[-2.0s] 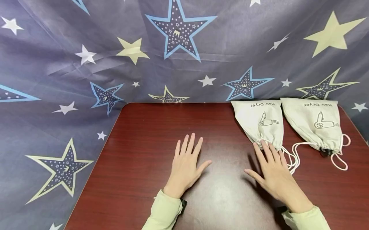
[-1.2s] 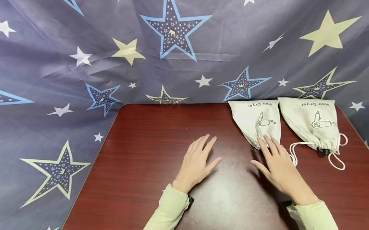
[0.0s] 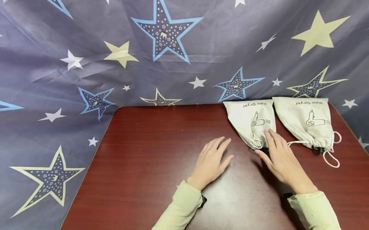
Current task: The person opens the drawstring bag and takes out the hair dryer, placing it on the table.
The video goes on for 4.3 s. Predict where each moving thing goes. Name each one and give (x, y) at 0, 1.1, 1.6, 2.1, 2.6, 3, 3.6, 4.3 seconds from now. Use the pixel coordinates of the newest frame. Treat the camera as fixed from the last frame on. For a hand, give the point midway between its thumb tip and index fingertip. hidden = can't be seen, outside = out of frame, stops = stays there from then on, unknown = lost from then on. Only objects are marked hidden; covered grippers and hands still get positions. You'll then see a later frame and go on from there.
left hand: (226, 146) (239, 141) (244, 140) (246, 141) (251, 141) (253, 142) (252, 144) (250, 145)

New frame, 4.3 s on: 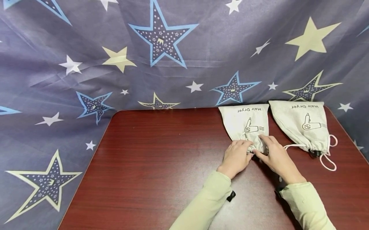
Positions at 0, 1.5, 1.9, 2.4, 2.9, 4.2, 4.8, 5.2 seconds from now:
cream drawstring hair dryer bag: (247, 126) (235, 129) (231, 130) (228, 131) (225, 131) (215, 132) (211, 131) (208, 131)
left hand: (247, 148) (235, 151) (231, 152) (228, 153) (224, 153) (214, 153) (209, 154) (206, 154)
right hand: (251, 142) (238, 146) (234, 146) (231, 147) (228, 148) (217, 149) (212, 150) (208, 150)

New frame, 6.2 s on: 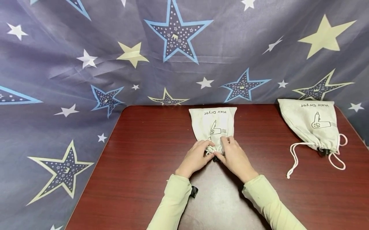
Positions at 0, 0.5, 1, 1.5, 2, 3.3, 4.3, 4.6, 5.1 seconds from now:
right hand: (212, 146) (212, 145) (219, 145) (219, 152) (220, 153) (222, 154) (224, 152) stops

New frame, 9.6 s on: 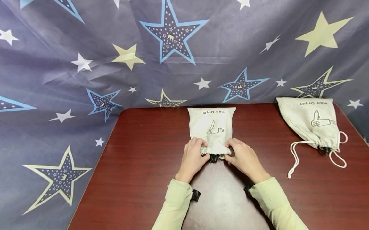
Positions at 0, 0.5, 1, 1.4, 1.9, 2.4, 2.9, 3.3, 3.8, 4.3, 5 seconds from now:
left hand: (202, 150) (201, 150) (201, 149) (199, 150) (198, 149) (199, 149) (197, 149) (192, 149) stops
right hand: (223, 151) (225, 152) (225, 151) (227, 151) (229, 152) (229, 151) (229, 152) (230, 151) (230, 152) (235, 151) (228, 151)

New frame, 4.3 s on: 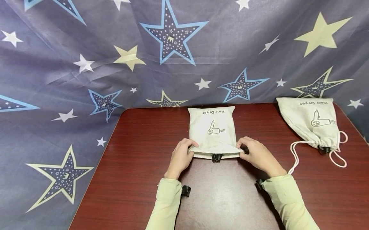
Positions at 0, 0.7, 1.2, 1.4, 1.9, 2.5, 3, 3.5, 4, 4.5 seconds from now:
left hand: (190, 149) (192, 149) (202, 148) (206, 147) (208, 146) (209, 146) (207, 146) (204, 147) (194, 148) (192, 149)
right hand: (235, 150) (228, 150) (227, 147) (226, 146) (225, 151) (225, 152) (224, 154) (230, 129) (229, 116) (227, 115)

